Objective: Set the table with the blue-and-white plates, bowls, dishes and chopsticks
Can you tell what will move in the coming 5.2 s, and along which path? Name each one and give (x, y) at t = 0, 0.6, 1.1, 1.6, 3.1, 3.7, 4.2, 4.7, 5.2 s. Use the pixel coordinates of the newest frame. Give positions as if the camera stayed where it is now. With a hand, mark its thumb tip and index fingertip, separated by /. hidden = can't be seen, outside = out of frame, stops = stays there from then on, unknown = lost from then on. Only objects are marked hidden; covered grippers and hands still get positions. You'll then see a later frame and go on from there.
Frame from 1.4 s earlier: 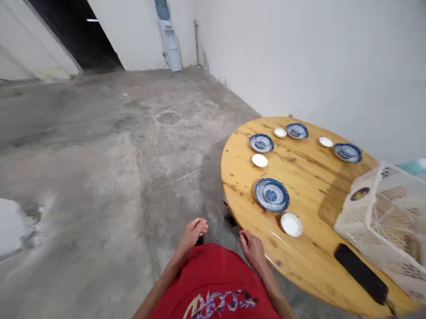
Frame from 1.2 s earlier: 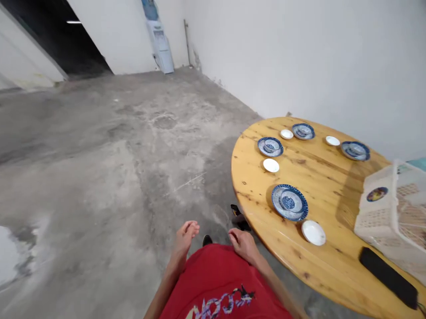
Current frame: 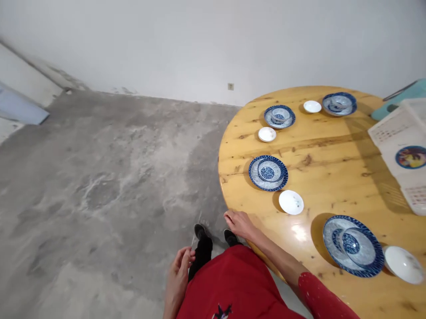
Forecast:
blue-and-white bowl: (339, 103) (339, 103) (339, 103) (339, 103) (339, 103) (337, 103) (335, 101) (283, 109) (276, 119)
left hand: (190, 250)/(191, 250) (159, 166)/(165, 172) (174, 134)/(179, 141) (181, 98)/(183, 109) (276, 70)/(273, 77) (340, 90)/(334, 94) (336, 90)/(332, 88) (296, 99)/(293, 99) (288, 107)/(291, 114)
right hand: (226, 218)/(224, 219) (189, 184)/(188, 184) (190, 149)/(190, 152) (198, 111)/(198, 114) (254, 92)/(252, 94) (276, 88)/(274, 92) (284, 91)/(283, 92) (283, 99)/(279, 109) (273, 113)/(270, 122)

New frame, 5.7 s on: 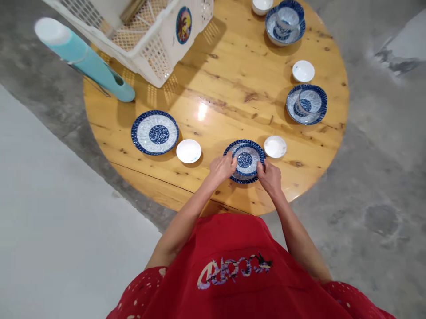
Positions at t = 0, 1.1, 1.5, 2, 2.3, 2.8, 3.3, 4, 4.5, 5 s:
blue-and-white bowl: (245, 160) (274, 186) (277, 221) (339, 217) (405, 220) (425, 198) (410, 130) (348, 82) (339, 77) (335, 83)
blue-and-white bowl: (245, 163) (256, 183) (259, 209) (304, 204) (358, 208) (374, 191) (374, 137) (315, 99) (306, 100) (306, 103)
left hand: (239, 158)/(235, 155) (252, 183)/(250, 179) (256, 210)/(254, 212) (308, 205)/(301, 204) (362, 208)/(353, 206) (383, 191)/(373, 192) (367, 133)/(359, 137) (318, 99)/(307, 103) (312, 101)/(295, 104) (309, 103)/(294, 108)
right hand: (259, 163)/(258, 165) (274, 185)/(268, 181) (274, 212)/(271, 208) (322, 209)/(314, 202) (378, 214)/(361, 208) (392, 193)/(374, 193) (393, 132)/(382, 139) (333, 84)/(322, 87) (321, 87)/(308, 81) (318, 88)/(307, 85)

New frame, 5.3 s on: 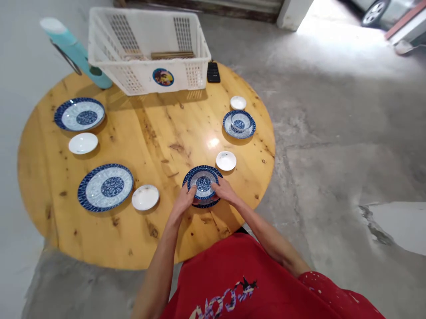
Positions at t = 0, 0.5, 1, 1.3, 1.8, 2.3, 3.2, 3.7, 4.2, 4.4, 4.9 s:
blue-and-white bowl: (204, 185) (219, 205) (297, 211) (314, 206) (303, 166) (270, 125) (240, 119) (240, 119) (244, 117) (252, 120) (271, 120)
blue-and-white bowl: (204, 188) (219, 208) (297, 213) (314, 207) (304, 167) (271, 126) (241, 119) (241, 120) (245, 118) (252, 120) (272, 120)
blue-and-white bowl: (204, 191) (218, 209) (297, 214) (314, 209) (304, 169) (272, 127) (242, 120) (241, 121) (246, 119) (253, 122) (272, 122)
blue-and-white bowl: (240, 122) (240, 122) (240, 122) (240, 122) (240, 122) (240, 122) hidden hidden (246, 121) (253, 123) (272, 123)
left hand: (196, 185)/(198, 184) (210, 203)/(212, 196) (289, 210)/(285, 201) (310, 205)/(301, 197) (297, 165)/(291, 165) (263, 129)/(259, 131) (237, 122)/(226, 123) (237, 120)/(227, 125) (242, 118)/(232, 122) (249, 118)/(238, 125) (271, 117)/(259, 124)
right hand: (213, 184)/(209, 184) (232, 207)/(229, 207) (307, 215)/(298, 209) (324, 207)/(315, 206) (310, 165)/(304, 168) (278, 124)/(278, 128) (247, 114)/(239, 111) (244, 114)/(241, 115) (253, 112)/(243, 114) (260, 114)/(248, 115) (278, 114)/(266, 117)

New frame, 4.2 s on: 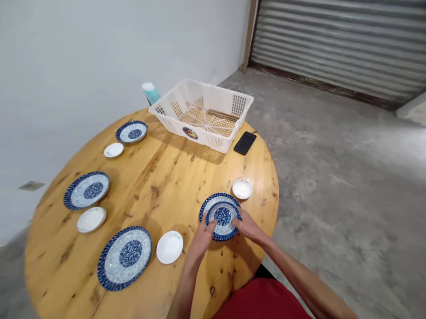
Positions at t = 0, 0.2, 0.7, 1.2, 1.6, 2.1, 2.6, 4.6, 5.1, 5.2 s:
blue-and-white bowl: (223, 218) (224, 231) (247, 255) (261, 270) (292, 243) (337, 200) (308, 166) (178, 117) stops
blue-and-white bowl: (223, 221) (224, 233) (247, 257) (261, 272) (291, 245) (336, 202) (308, 167) (180, 119) stops
blue-and-white bowl: (223, 222) (224, 235) (246, 258) (260, 273) (289, 246) (334, 203) (307, 169) (181, 120) stops
blue-and-white bowl: (223, 224) (224, 236) (246, 259) (260, 274) (288, 247) (333, 204) (307, 170) (182, 122) stops
left hand: (214, 220)/(211, 211) (216, 231)/(211, 220) (240, 256)/(233, 242) (251, 268)/(247, 250) (287, 240)/(281, 233) (336, 198)/(318, 191) (304, 166)/(292, 163) (178, 118)/(176, 122) stops
right hand: (233, 223)/(226, 212) (238, 233)/(228, 220) (262, 256)/(249, 242) (276, 277)/(265, 261) (306, 248)/(292, 231) (349, 202)/(330, 194) (316, 164)/(299, 162) (185, 117)/(182, 118) (180, 118)/(181, 120) (179, 115)/(181, 118)

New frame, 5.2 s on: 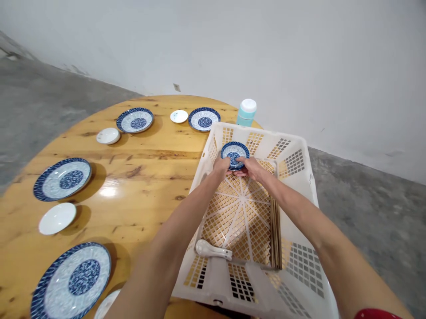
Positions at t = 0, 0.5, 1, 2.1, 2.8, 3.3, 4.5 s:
left hand: (232, 158)/(228, 156) (196, 205)/(196, 191) outside outside outside outside outside
right hand: (235, 158)/(234, 162) (258, 174)/(257, 176) outside outside outside outside outside

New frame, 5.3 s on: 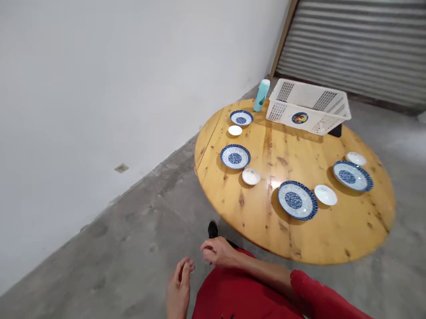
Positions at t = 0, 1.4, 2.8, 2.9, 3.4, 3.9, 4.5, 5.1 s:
blue-and-white plate: (242, 118) (242, 118) (234, 148) (234, 149) (234, 152) (234, 154) (232, 154) (214, 160)
blue-and-white plate: (235, 157) (235, 157) hidden hidden hidden (232, 157) (230, 156) (213, 162)
left hand: (190, 261)/(191, 260) (228, 116)/(225, 119) (227, 139)/(222, 141) (227, 140)/(223, 142) (228, 142)/(223, 142) (229, 144)/(222, 142) (229, 143)/(224, 142) (212, 148)/(208, 150)
right hand: (208, 252)/(200, 252) (210, 157)/(210, 165) (233, 155)/(229, 162) (233, 158)/(229, 164) (233, 164)/(231, 169) (235, 164)/(233, 167) (232, 166)/(229, 166) (214, 174)/(211, 175)

